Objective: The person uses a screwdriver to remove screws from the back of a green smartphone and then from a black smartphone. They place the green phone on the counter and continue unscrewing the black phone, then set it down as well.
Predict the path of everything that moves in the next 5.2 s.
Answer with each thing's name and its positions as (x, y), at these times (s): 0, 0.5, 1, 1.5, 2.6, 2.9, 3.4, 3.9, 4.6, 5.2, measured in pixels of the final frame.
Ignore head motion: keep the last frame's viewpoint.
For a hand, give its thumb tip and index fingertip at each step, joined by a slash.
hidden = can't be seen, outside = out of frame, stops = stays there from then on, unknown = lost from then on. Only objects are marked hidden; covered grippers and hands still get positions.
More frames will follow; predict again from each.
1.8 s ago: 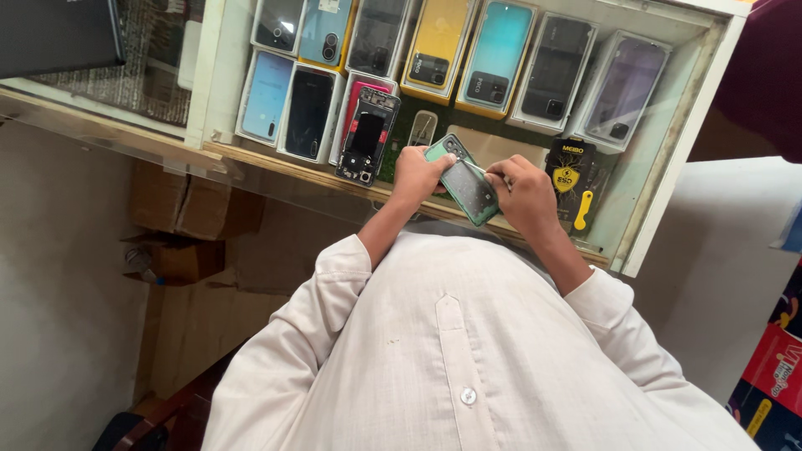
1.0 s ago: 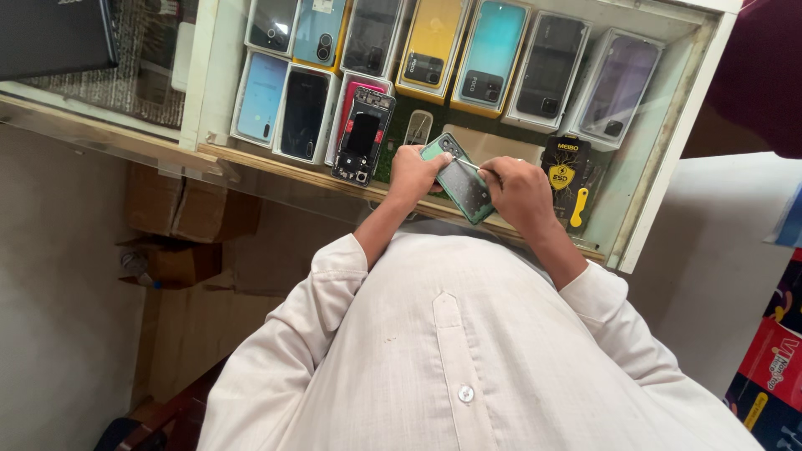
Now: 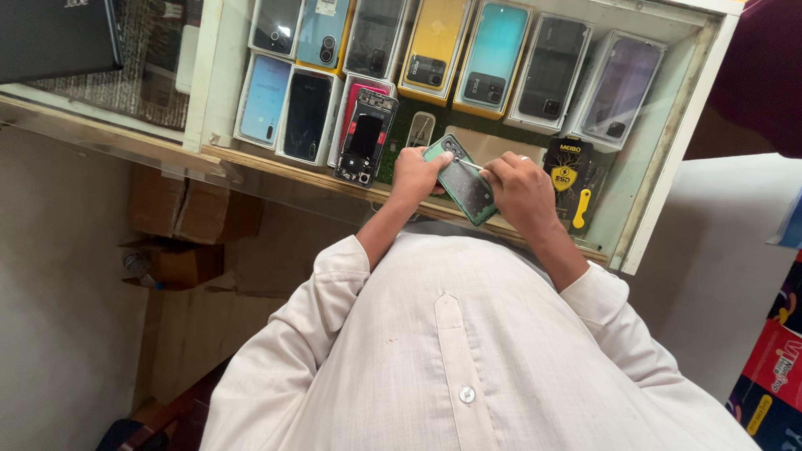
thin metal tweezers: (474, 167) (474, 167) (496, 149) (499, 154) (477, 176) (473, 169) (471, 165) (468, 162) (471, 168) (473, 169)
left hand: (450, 154)/(446, 159) (449, 153)/(446, 159) (449, 152)/(448, 155) (432, 155)/(440, 164) (452, 157)/(447, 159) (454, 158)/(450, 163) (453, 155)/(447, 156) (457, 150)/(439, 145) (455, 156)/(449, 160) (452, 153)/(448, 158)
right hand: (483, 173)/(488, 173) (481, 173)/(487, 174) (499, 157)/(499, 157) (503, 160)/(494, 159) (480, 185)/(478, 174) (473, 177)/(472, 171) stops

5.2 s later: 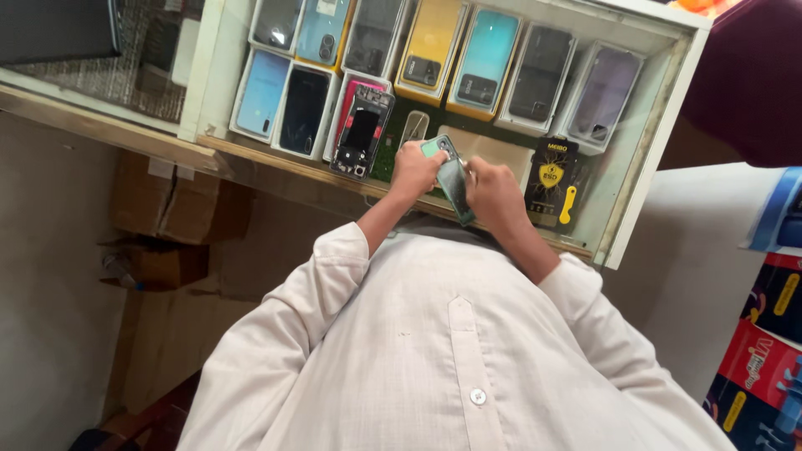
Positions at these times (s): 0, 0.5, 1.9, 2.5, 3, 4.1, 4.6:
green phone back cover: (450, 179) (457, 177) (465, 155) stops
thin metal tweezers: (465, 165) (503, 166) (444, 162) (458, 133) (451, 132) (454, 148) (461, 154)
left hand: (445, 152)/(441, 156) (456, 152)/(445, 156) (446, 164)/(458, 181) (445, 149)/(461, 152) (441, 149)/(455, 150) (445, 157)/(436, 160) (450, 165)/(428, 170)
right hand: (466, 171)/(464, 169) (502, 172)/(500, 162) (592, 187)/(598, 194) (468, 163)/(467, 169) (455, 164)/(454, 175) (467, 151)/(465, 159) (488, 150)/(483, 160)

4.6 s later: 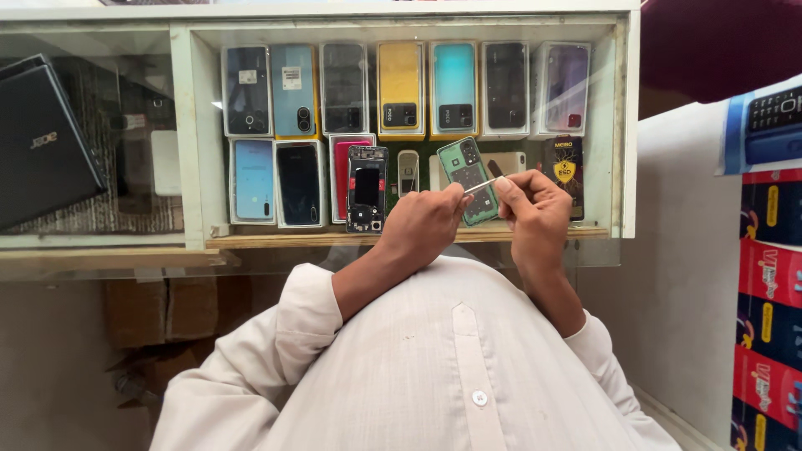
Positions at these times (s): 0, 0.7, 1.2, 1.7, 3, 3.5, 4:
thin metal tweezers: (477, 187) (422, 198) (457, 190) (455, 191) (508, 174) (500, 180) (492, 204)
opened black smartphone: (366, 189) (366, 189) (366, 189) (366, 189) (371, 176) (360, 192) (423, 233)
left hand: (470, 200)/(450, 209) (412, 211)/(399, 234) (450, 205)/(444, 242) (450, 208)/(452, 242) (385, 194)/(358, 182) (374, 188)/(366, 171) (433, 214)/(435, 203)
right hand: (503, 177)/(500, 187) (642, 171)/(638, 177) (558, 183)/(560, 184) (574, 166)/(587, 157) (510, 171)/(490, 172) (503, 178)/(486, 173) (491, 209)/(487, 190)

